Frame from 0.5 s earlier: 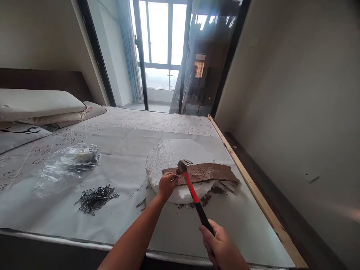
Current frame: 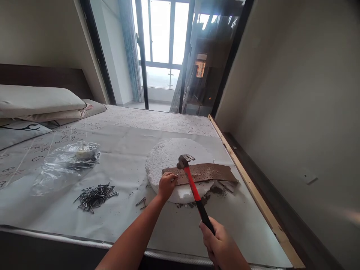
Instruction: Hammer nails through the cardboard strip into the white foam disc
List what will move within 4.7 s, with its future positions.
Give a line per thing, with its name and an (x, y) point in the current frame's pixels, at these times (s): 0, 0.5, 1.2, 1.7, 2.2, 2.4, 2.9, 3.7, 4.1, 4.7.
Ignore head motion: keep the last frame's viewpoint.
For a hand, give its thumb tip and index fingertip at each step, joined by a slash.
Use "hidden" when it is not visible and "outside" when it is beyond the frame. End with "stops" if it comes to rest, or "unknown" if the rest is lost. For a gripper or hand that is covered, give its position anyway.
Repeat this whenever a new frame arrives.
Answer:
red and black claw hammer: (196, 197) (191, 202) (193, 205) (194, 201) (194, 202) (196, 201) (199, 201) (201, 200) (198, 198) (196, 201)
steel nail: (140, 202) (140, 202) (140, 203) (139, 205) (139, 192) (138, 187) (178, 175) (181, 175) (180, 176) (179, 178)
left hand: (177, 179)/(179, 181) (176, 180)/(178, 181) (153, 172)/(156, 167) (140, 201)/(140, 201) unknown
right hand: (198, 222)/(201, 234) (194, 224)/(198, 236) (192, 224)/(197, 235) (194, 220)/(197, 230) (194, 219)/(196, 227) (195, 217)/(198, 226) (200, 217)/(202, 227) (202, 219)/(205, 229) (200, 221)/(203, 232) (199, 224)/(203, 236)

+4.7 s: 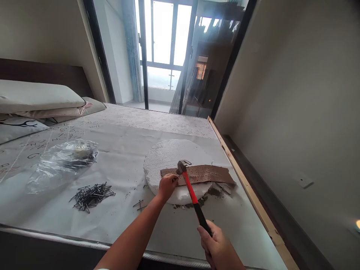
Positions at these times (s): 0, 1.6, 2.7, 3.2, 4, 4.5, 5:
red and black claw hammer: (195, 200) (191, 202) (194, 198) (197, 198) (203, 197) (199, 196) (197, 197)
steel nail: (138, 203) (138, 203) hidden (149, 179) (182, 173) stops
right hand: (197, 224)/(200, 236) (193, 225)/(197, 237) (193, 217)/(194, 226) (197, 217)/(198, 227) (203, 216)/(204, 227) (201, 220)/(203, 231) (199, 221)/(202, 233)

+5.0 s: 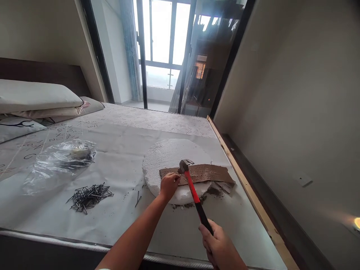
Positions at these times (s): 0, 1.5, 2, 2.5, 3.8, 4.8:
red and black claw hammer: (196, 199) hidden (193, 203) (200, 200) (200, 198) (203, 196)
steel nail: (138, 196) hidden hidden hidden (166, 177) (186, 175)
left hand: (179, 178)/(181, 180) (149, 171)/(153, 167) unknown

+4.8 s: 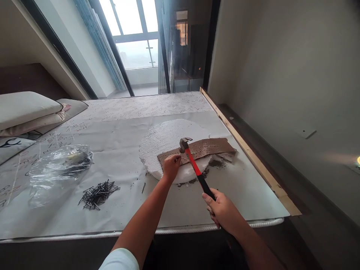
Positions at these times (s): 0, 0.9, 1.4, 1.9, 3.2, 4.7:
red and black claw hammer: (199, 174) (196, 178) (194, 180) (199, 176) (198, 185) (202, 173)
steel nail: (143, 187) (143, 187) (143, 187) (143, 187) (142, 189) (179, 155)
left hand: (180, 158)/(182, 157) (179, 161)/(182, 161) (178, 161)/(181, 162) (177, 162)/(181, 162) (140, 195)/(141, 194) (180, 157)/(182, 156)
right hand: (201, 194)/(206, 201) (199, 199)/(204, 209) (198, 201)/(207, 211) (201, 200)/(207, 210) (200, 202)/(205, 208) (205, 192)/(209, 200)

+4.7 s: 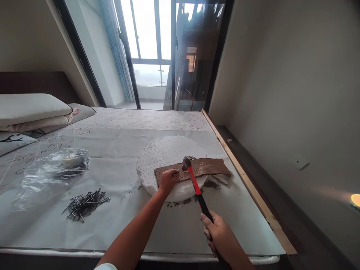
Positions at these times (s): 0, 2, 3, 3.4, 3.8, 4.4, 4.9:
red and black claw hammer: (198, 193) hidden (178, 220) stops
left hand: (178, 173)/(180, 173) (141, 175)/(145, 169) (155, 185)/(157, 183) (156, 184)/(158, 182) (156, 184)/(158, 182) (157, 179)/(159, 180) (155, 178)/(161, 182)

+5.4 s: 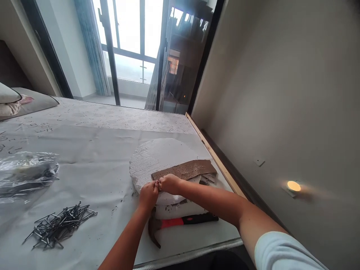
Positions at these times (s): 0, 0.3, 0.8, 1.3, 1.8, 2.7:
left hand: (157, 182)/(160, 188) (158, 180)/(159, 184) (157, 181)/(159, 186) (162, 178)/(164, 180) (160, 181)/(160, 180) (159, 182)/(160, 183)

